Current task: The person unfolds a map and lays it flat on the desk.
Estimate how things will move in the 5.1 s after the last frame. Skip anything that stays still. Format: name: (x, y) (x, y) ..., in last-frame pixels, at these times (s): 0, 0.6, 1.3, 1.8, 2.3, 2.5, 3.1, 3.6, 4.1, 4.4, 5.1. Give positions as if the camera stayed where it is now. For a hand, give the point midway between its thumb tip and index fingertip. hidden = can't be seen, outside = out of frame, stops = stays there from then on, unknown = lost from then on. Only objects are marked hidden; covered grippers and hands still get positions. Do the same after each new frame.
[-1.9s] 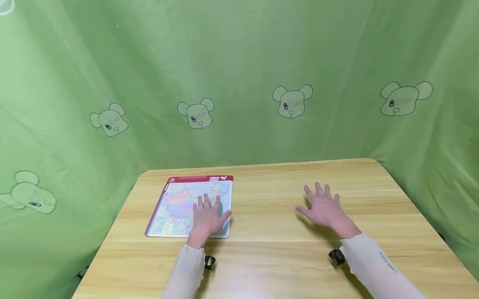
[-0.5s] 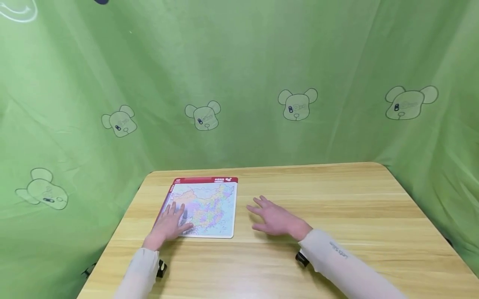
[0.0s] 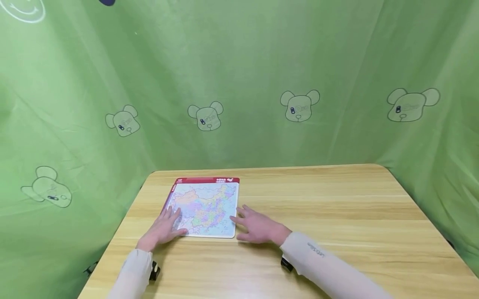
folded China map with red border: (201, 206) (201, 206) (203, 206) (211, 206) (219, 207) (222, 207) (232, 208) (241, 208) (249, 208) (253, 208) (263, 208)
right hand: (245, 226) (231, 232) (233, 231) (241, 233) (250, 235) (253, 236) (265, 236) (275, 236) (284, 237) unknown

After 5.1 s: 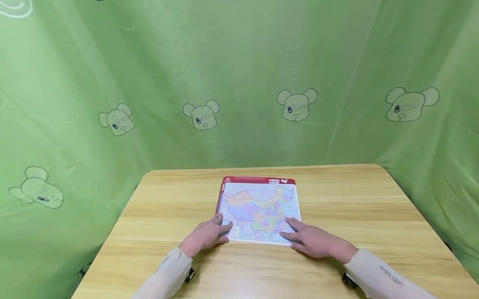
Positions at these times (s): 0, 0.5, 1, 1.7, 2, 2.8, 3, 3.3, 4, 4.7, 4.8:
folded China map with red border: (259, 209) (264, 209) (268, 209) (269, 209) (269, 210) (268, 212) (268, 212) (269, 214) (269, 217) stops
left hand: (242, 230) (248, 231) (253, 233) (257, 238) (260, 241) (267, 250) unknown

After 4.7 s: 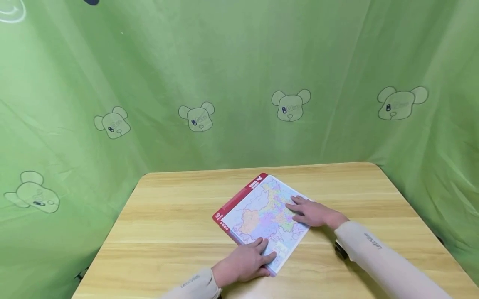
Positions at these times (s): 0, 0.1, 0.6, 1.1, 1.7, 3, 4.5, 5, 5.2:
left hand: (286, 262) (286, 262) (286, 263) (288, 264) (292, 264) (263, 240) (245, 228) stops
right hand: (299, 210) (300, 209) (304, 207) (304, 205) (301, 201) (319, 213) (315, 230) (315, 225) (315, 225)

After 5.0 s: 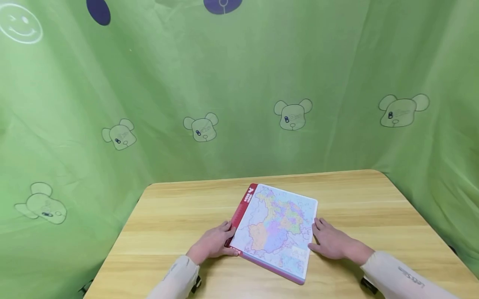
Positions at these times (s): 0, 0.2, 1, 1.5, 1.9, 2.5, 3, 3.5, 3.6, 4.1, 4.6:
left hand: (249, 238) (250, 239) (250, 242) (250, 245) (252, 248) (255, 249) (256, 252) stops
right hand: (321, 233) (321, 234) (321, 228) (319, 224) (319, 221) (318, 218) (316, 212) (315, 209) (315, 208) (315, 208) (298, 234)

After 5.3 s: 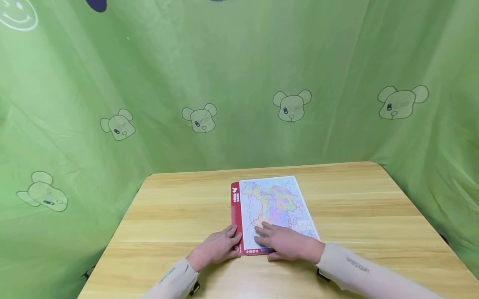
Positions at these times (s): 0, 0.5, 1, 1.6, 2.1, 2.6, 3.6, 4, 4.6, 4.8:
folded China map with red border: (272, 214) (272, 214) (273, 214) (273, 213) (273, 211) (274, 211) (277, 208) (280, 206) (282, 203) (281, 202)
right hand: (271, 247) (267, 245) (268, 244) (270, 239) (274, 232) (274, 232) (287, 221) (295, 214) (302, 209) (302, 209)

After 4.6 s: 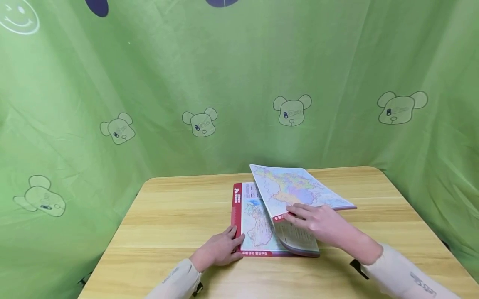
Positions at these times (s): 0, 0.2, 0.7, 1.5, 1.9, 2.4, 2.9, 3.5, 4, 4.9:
folded China map with red border: (283, 207) (282, 206) (282, 205) (278, 203) (276, 203) (273, 203) (271, 203) (269, 203) stops
left hand: (256, 244) (254, 243) (254, 242) (246, 240) (241, 240) (236, 240) (231, 239) (226, 239) (222, 238) (220, 241)
right hand: (304, 214) (303, 213) (304, 213) (305, 212) (310, 210) (312, 209) (315, 209) (318, 210) (320, 210) (324, 212)

